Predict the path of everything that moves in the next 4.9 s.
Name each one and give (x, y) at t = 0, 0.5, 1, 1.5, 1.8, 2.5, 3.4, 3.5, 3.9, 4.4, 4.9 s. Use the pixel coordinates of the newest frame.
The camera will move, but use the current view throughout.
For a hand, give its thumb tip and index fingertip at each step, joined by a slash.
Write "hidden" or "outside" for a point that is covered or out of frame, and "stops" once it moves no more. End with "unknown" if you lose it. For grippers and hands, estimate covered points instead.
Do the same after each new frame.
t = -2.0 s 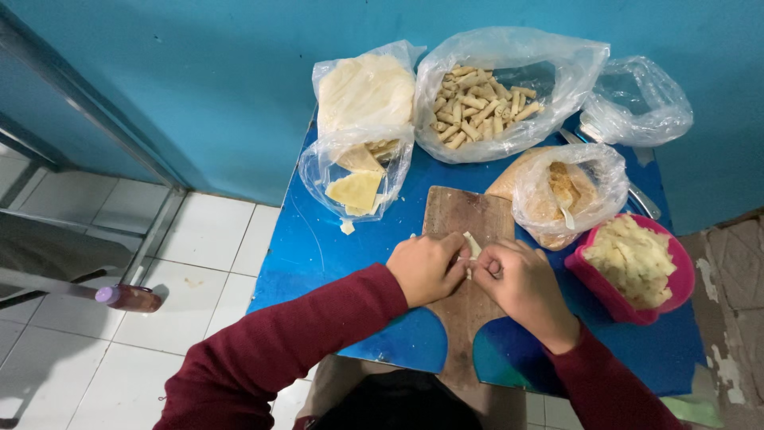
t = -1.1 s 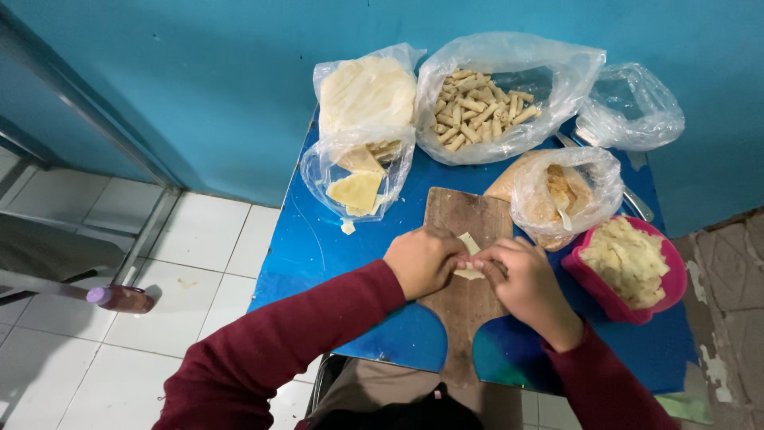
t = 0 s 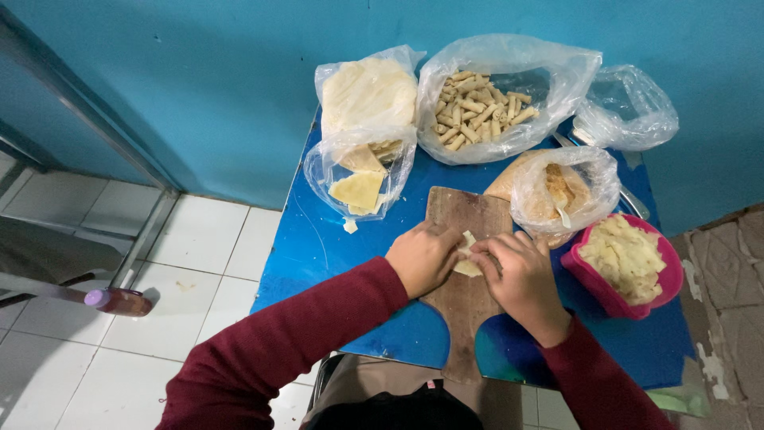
small rolled pastry wrapper: (467, 242) (476, 245) (496, 239) hidden hidden hidden hidden hidden hidden hidden hidden
small white plastic spoon: (562, 211) (562, 211) (562, 211) (562, 211) (570, 212) (591, 216) (615, 188) (620, 188) (621, 188) (646, 195) (552, 245)
left hand: (459, 253)/(458, 247) (469, 259)/(468, 238) (477, 266)/(472, 240) (537, 211)/(532, 207) (560, 146)/(581, 85) (495, 275)/(491, 264) (490, 259)/(483, 244) (490, 258)/(484, 244) (492, 258)/(487, 242) (491, 257)/(485, 241) (480, 254)/(471, 241)
right hand: (473, 258)/(476, 252) (489, 258)/(482, 244) (516, 244)/(512, 222) (567, 243)/(571, 221) (595, 241)/(608, 222) (621, 242)/(630, 229) (652, 172)/(655, 171) (657, 174)/(661, 168) (649, 176)/(655, 166) (686, 192)/(690, 182) (592, 256)/(591, 244)

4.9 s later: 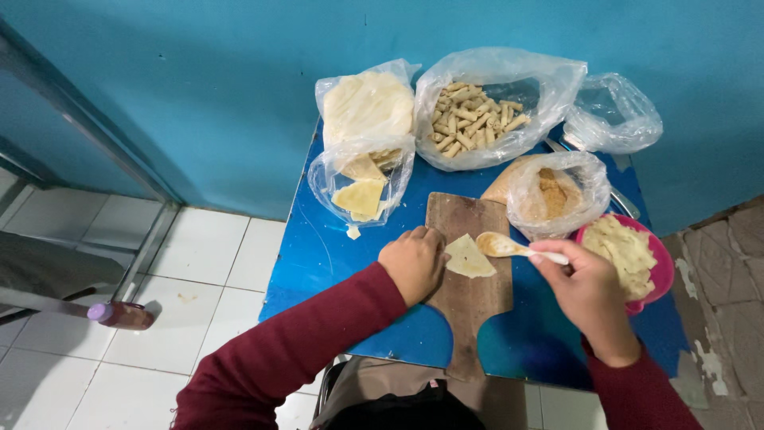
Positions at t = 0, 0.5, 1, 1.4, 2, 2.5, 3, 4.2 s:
thin pastry wrapper for a roll: (468, 258) (468, 258) (460, 259) (463, 257) (472, 257) (467, 254) (459, 252) (475, 236)
small white plastic spoon: (516, 250) (485, 258) (479, 255) (494, 255) (535, 222) (569, 195) stops
left hand: (446, 258)/(439, 247) (436, 254)/(431, 248) (434, 252)/(431, 242) (439, 249)/(440, 237) (457, 253)/(455, 238) (451, 254)/(455, 233) (443, 255)/(452, 234) (462, 230)/(466, 227)
right hand: (535, 258)/(536, 248) (500, 267)/(499, 255) (496, 271)/(493, 259) (509, 265)/(509, 252) (538, 231)/(544, 218) (481, 262)/(489, 255) (478, 239)/(475, 228) (481, 228)/(481, 223)

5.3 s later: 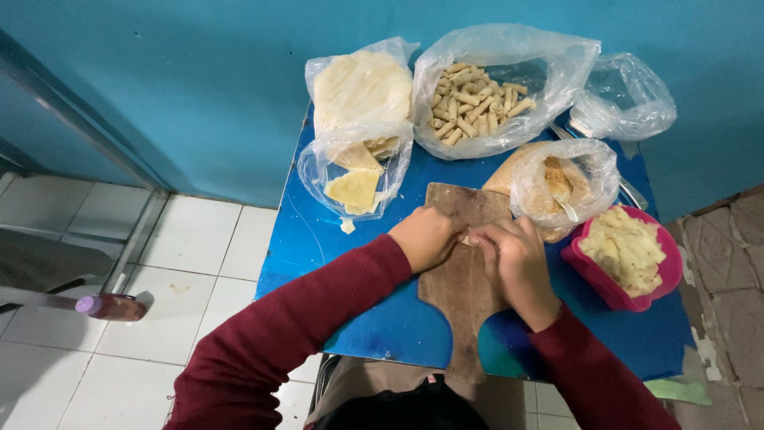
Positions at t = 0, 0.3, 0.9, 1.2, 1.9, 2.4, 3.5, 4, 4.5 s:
thin pastry wrapper for a roll: (467, 238) (463, 236) (465, 227) (474, 219) (475, 217) (476, 212) (464, 221) (475, 184) hidden
yellowish wedge of pastry wrappers: (353, 190) (353, 190) (353, 190) (353, 190) (353, 190) (353, 190) (353, 190) (353, 190) (348, 155)
left hand: (458, 239)/(462, 235) (459, 238)/(458, 232) (456, 228)/(469, 207) (460, 234)/(472, 206) (467, 226)/(468, 210) (469, 222)/(471, 207) (453, 229)/(460, 217) (458, 188)/(467, 170) (354, 167)/(354, 165)
right hand: (478, 239)/(476, 235) (471, 240)/(471, 236) (482, 240)/(471, 222) (491, 225)/(488, 195) (484, 223)/(484, 207) (485, 215)/(486, 202) (523, 280)/(530, 252) (502, 278)/(503, 258) (507, 278)/(510, 260)

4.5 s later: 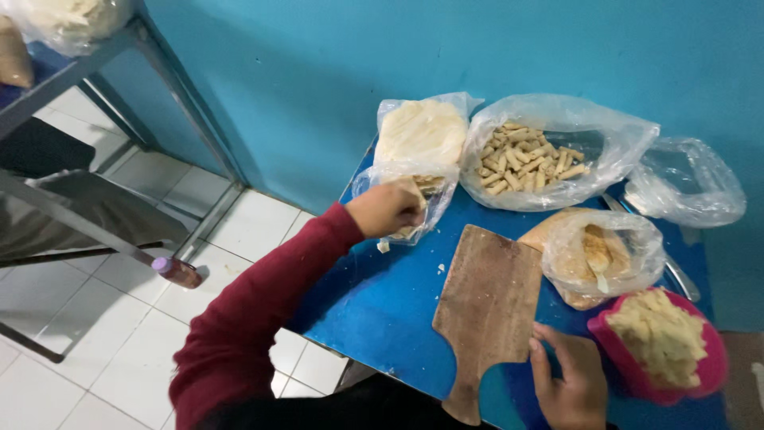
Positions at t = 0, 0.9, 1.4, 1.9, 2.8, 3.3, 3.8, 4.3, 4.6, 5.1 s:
yellowish wedge of pastry wrappers: (413, 203) (399, 218) (503, 269) (496, 278) (493, 298) (487, 287) (479, 290) (453, 255) (461, 249) (484, 273)
thin single pastry wrapper: hidden hidden hidden hidden hidden hidden (512, 279) (491, 259) (485, 263) (495, 254)
left hand: (417, 220)/(418, 219) (397, 220)/(391, 214) (493, 290)/(488, 285) (483, 289)/(480, 277) (477, 286)/(481, 282) (477, 290)/(476, 276) (467, 275)/(468, 277) (439, 244)/(447, 233) (449, 238)/(455, 239) (478, 280)/(480, 277)
right hand: (533, 345)/(539, 329) (516, 326)/(514, 305) (498, 282)/(509, 274) (496, 289)/(497, 282) (513, 284)/(506, 283) (495, 290)/(491, 281) (535, 273)/(522, 269) (492, 277)/(486, 266) (477, 286)/(475, 270) (483, 284)/(494, 269)

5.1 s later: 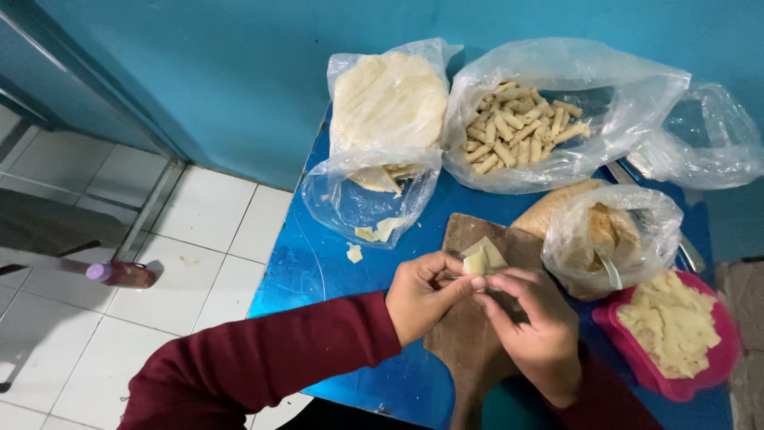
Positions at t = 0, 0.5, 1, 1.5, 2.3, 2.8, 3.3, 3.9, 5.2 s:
yellowish wedge of pastry wrappers: (475, 265) (480, 266) (480, 276) (478, 280) (437, 249) (438, 248) (478, 276) (479, 285) (468, 264)
thin single pastry wrapper: hidden hidden hidden (481, 288) (483, 265) (479, 270) (485, 265) (491, 260) hidden
left hand: (473, 283)/(474, 277) (470, 281)/(478, 271) (469, 288)/(471, 278) (472, 285)/(472, 265) (423, 240)/(426, 235) (423, 233)/(426, 232) (464, 273)/(449, 260) (470, 291)/(472, 257) (375, 184)/(370, 171)
right hand: (481, 293)/(495, 276) (487, 287)/(495, 271) (485, 296)/(487, 286) (497, 290)/(492, 284) (506, 282)/(510, 270) (478, 302)/(476, 288) (494, 295)/(509, 251) (492, 297)/(500, 261) (504, 282)/(519, 281)

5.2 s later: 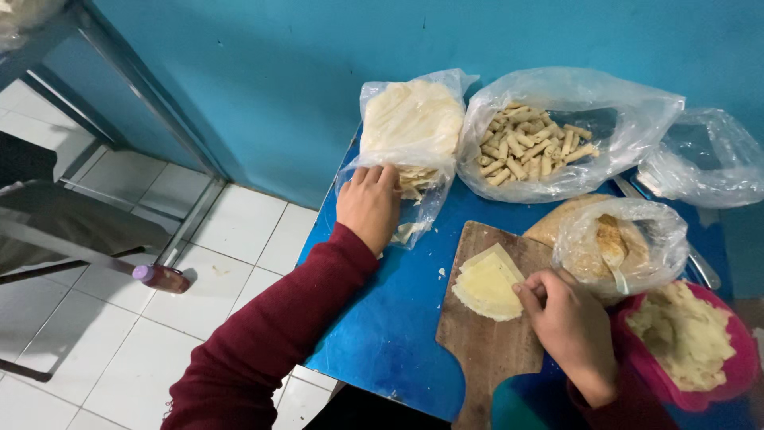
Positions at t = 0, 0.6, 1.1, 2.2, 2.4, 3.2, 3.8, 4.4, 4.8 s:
pale triangular stack of pastry wrappers: (388, 183) (495, 270) (501, 275) (503, 269) (500, 272) (494, 276) (494, 276) (488, 279) (494, 274)
left hand: (397, 191)/(393, 179) (483, 277)/(474, 263) (486, 282)/(504, 271) (488, 308)/(501, 264) (488, 304)/(509, 281) (483, 294)/(482, 292) (491, 303)/(486, 295) (486, 290)/(481, 289) (486, 286)/(492, 280)
right hand: (518, 287)/(532, 287) (482, 320)/(509, 275) (514, 286)/(528, 265) (501, 297)/(506, 284) (498, 302)/(501, 286) (499, 299)/(504, 288) (503, 297)/(506, 286) (498, 300)/(503, 292) (498, 305)/(510, 279)

